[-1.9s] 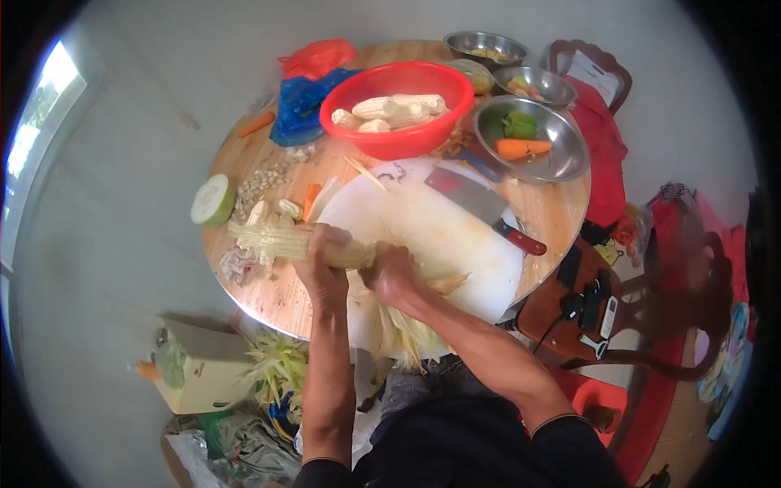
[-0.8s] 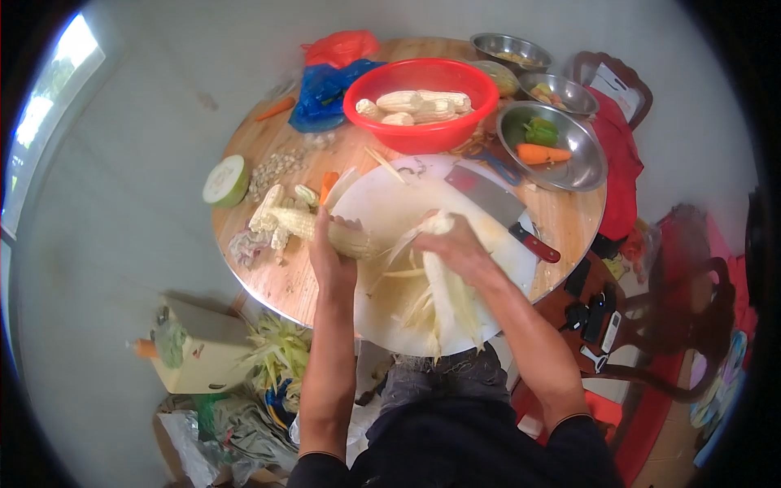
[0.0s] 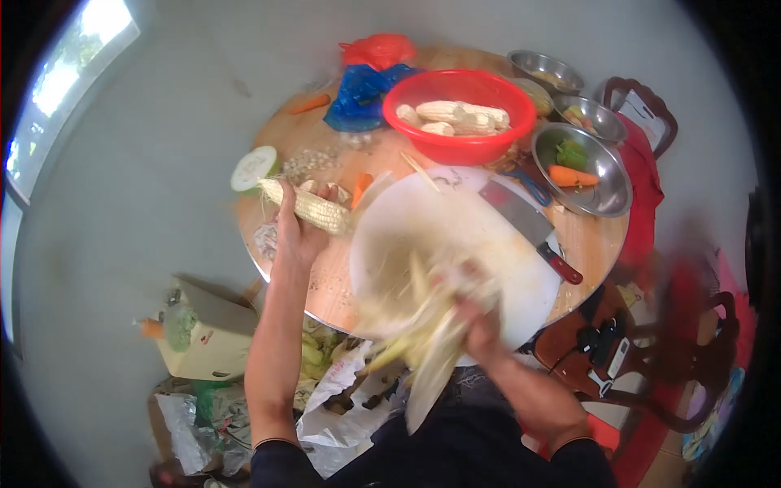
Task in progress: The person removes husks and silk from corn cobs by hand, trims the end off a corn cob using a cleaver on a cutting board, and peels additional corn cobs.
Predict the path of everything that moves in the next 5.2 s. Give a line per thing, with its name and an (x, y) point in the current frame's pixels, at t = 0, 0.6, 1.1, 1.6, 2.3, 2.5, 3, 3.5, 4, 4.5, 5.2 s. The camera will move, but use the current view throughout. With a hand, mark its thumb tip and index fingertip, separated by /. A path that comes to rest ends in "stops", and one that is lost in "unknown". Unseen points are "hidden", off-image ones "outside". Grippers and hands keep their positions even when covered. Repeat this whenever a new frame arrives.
white corn cob: (307, 207) (305, 216) (361, 225) (320, 226) (348, 235) (338, 234) (333, 238) (361, 233) (418, 246) (430, 254) (416, 252)
bunch of corn husks: (433, 329) (300, 349) hidden hidden hidden hidden hidden hidden hidden hidden hidden
left hand: (280, 182)/(313, 187) (274, 187)/(310, 193) (343, 201)/(366, 205) (299, 203)/(319, 197) (334, 214)/(355, 214) (324, 216)/(345, 214) (319, 227)/(336, 219) (370, 238)/(371, 228) (431, 256)/(419, 236) (433, 260)/(432, 245) (406, 257)/(427, 252)
right hand: (451, 296)/(445, 274) (302, 368)/(301, 339) (475, 273)/(477, 269) (410, 236)/(411, 232) (394, 248)/(392, 239) (397, 237)/(399, 231) (372, 266)/(378, 268) (422, 224)/(420, 237) (426, 204)/(440, 214) (433, 200)/(451, 219) (443, 269)/(446, 273)

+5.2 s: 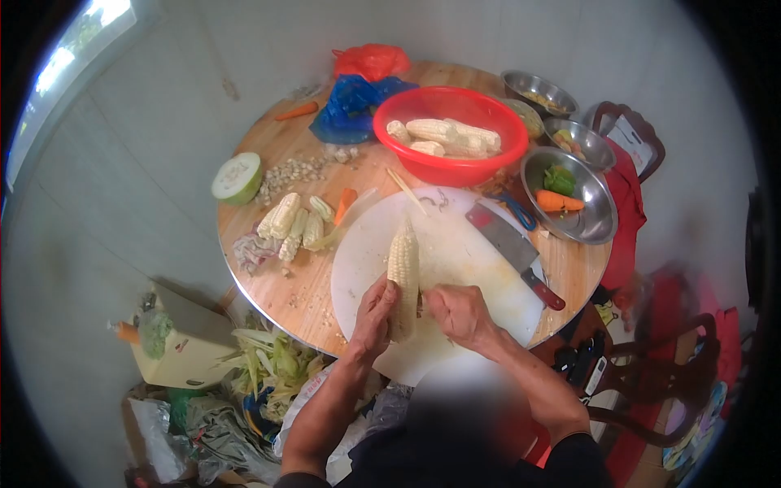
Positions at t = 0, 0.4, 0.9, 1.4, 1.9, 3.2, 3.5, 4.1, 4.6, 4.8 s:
white corn cob: (403, 278) (421, 292) (405, 289) (400, 287) (408, 300) (407, 306) (408, 302) (412, 296) (399, 296) (405, 305)
left hand: (393, 284)/(413, 277) (411, 292)/(431, 283) (388, 284)/(417, 277) (378, 280)/(402, 274) (386, 281)/(416, 283) (392, 283)/(416, 284) (390, 280)/(413, 279) (398, 279)/(412, 277) (384, 279)/(403, 278) (389, 287)/(413, 284)
right hand: (429, 297)/(432, 300) (434, 233)/(441, 249) (439, 288)/(441, 294) (425, 308)/(433, 312) (416, 264)/(427, 263) (424, 283)/(426, 285) (433, 287)/(443, 292) (423, 305)/(436, 304) (444, 292)/(442, 297) (438, 261)/(434, 253)

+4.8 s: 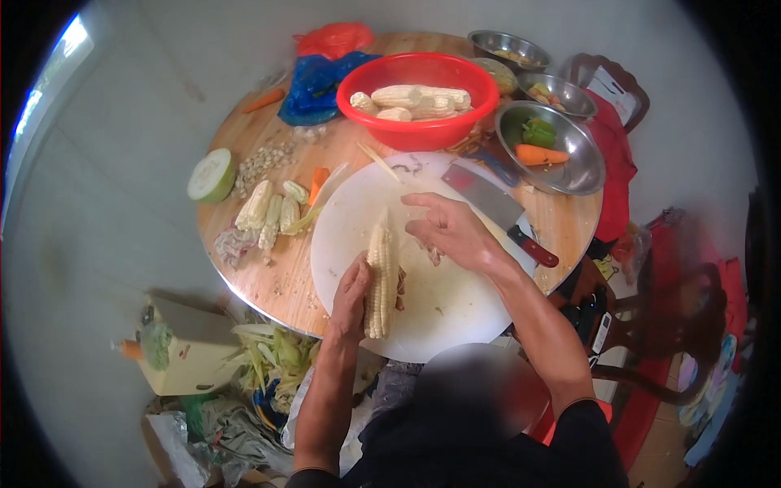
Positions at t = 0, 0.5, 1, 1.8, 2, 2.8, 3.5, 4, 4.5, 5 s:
white corn cob: (382, 277) (380, 284) (382, 289) (384, 291) (386, 294) (373, 280) (363, 263) (213, 248) (287, 280) (344, 279)
left hand: (361, 260)/(389, 254) (361, 261)/(393, 262) (361, 261)/(399, 269) (367, 262)/(400, 260) (370, 263)/(405, 261) (349, 257)/(376, 254) (344, 239)/(360, 240) (185, 232)/(212, 218) (256, 259)/(290, 249) (318, 259)/(347, 244)
right hand: (409, 226)/(406, 219) (411, 251)/(411, 250) (388, 251)/(415, 248) (410, 231)/(416, 249) (407, 228)/(412, 232) (401, 281)/(412, 285) (373, 294)/(374, 295) (299, 363)/(296, 358) (321, 348)/(326, 337) (363, 289)/(379, 288)

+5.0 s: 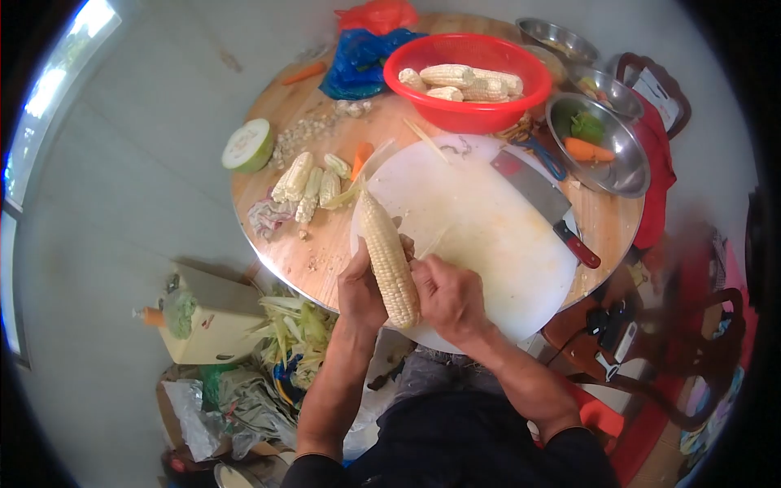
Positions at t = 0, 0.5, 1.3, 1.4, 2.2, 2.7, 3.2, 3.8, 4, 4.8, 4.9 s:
white corn cob: (388, 260) (445, 265) (484, 259) (478, 265) (461, 263) (454, 259) (487, 268) (502, 266) (510, 266) (488, 292) (487, 293)
left hand: (362, 237)/(394, 223) (395, 226)/(413, 245) (434, 253)/(437, 265) (447, 255)/(449, 267) (444, 252)/(461, 228) (443, 236)/(447, 229) (446, 247)/(448, 259) (470, 282)/(466, 281) (466, 274)/(466, 284) (441, 229)/(444, 256) (441, 233)/(439, 261)
right hand: (408, 272)/(424, 273) (462, 286)/(440, 285) (516, 256)/(465, 288) (509, 257)/(459, 289) (500, 264)/(449, 289) (527, 262)/(517, 284) (507, 282)/(478, 280) (530, 262)/(487, 273) (537, 259)/(493, 270) (518, 295)/(477, 292) (514, 298)/(475, 284)

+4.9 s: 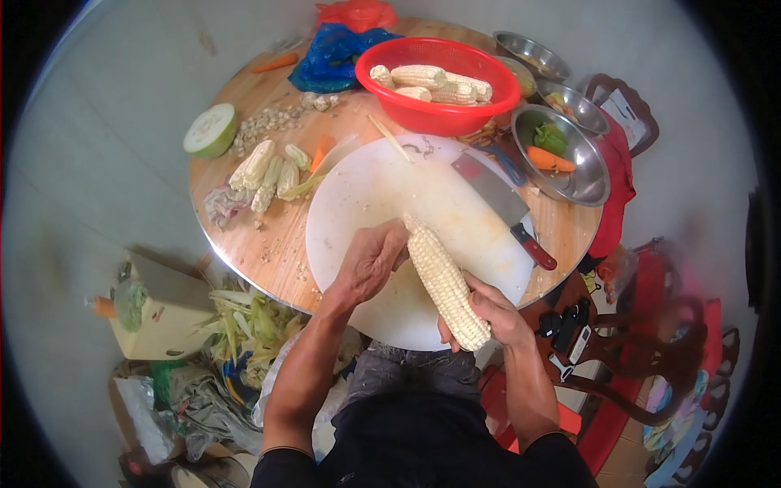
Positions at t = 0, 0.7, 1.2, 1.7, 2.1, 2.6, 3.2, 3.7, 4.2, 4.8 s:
white corn cob: (447, 287) (441, 274) (425, 251) (406, 276) (390, 290) (401, 284) (403, 281) (409, 281) (373, 303) (389, 307)
cleaver with red handle: (504, 206) (504, 206) (504, 206) (504, 206) (506, 203) (463, 237) (444, 253) (432, 251) (489, 219) (478, 232)
left hand: (402, 225)/(398, 254) (395, 227)/(391, 254) (404, 242)/(425, 227) (388, 241)/(417, 241) (410, 306)/(403, 266) (410, 304)/(405, 265) (410, 298)/(406, 263) (413, 296)/(408, 262) (388, 283)/(385, 252) (374, 278)/(399, 244)
right hand: (475, 292)/(433, 279) (454, 301)/(452, 254) (433, 286)/(449, 242) (495, 254)/(495, 239) (529, 238)/(526, 217) (488, 283)/(497, 287) (465, 299)/(478, 302) (452, 289)/(461, 297) (503, 251)/(513, 255) (464, 275)/(472, 255)

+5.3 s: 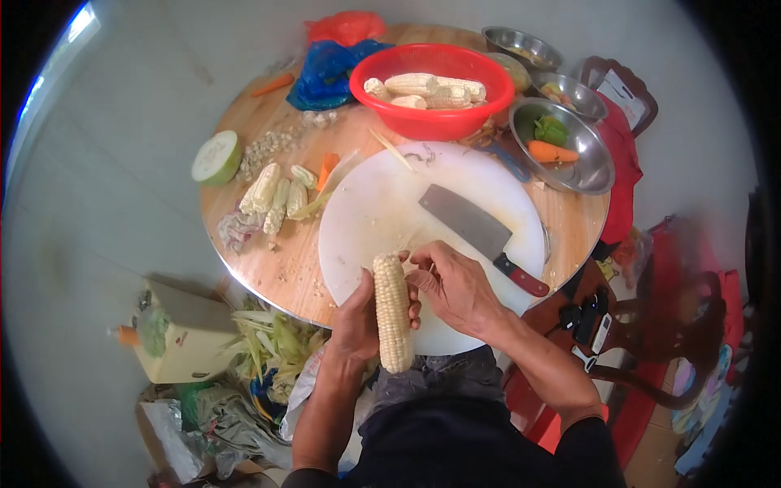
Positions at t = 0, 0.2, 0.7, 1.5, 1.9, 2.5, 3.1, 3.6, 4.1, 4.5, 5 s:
white corn cob: (393, 312) (403, 315) (405, 308) (426, 286) (438, 292) (453, 285) (463, 276) (458, 287) (438, 275) (441, 287) (430, 289)
left hand: (357, 266)/(405, 256) (379, 269)/(421, 264) (374, 256)/(419, 245) (376, 255)/(401, 248) (408, 263)/(403, 285) (424, 275)/(414, 296) (430, 287)/(419, 308) (420, 270)/(428, 284) (417, 271)/(433, 248) (424, 281)/(433, 250) (405, 270)/(429, 254)
right hand: (413, 274)/(418, 264) (413, 267)/(421, 265) (434, 265)/(438, 264) (429, 320)/(427, 287) (448, 320)/(432, 301) (471, 302)/(442, 299) (481, 291)/(450, 286) (472, 306)/(446, 292) (449, 299)/(473, 271) (457, 276)/(470, 282) (451, 293)/(461, 294)

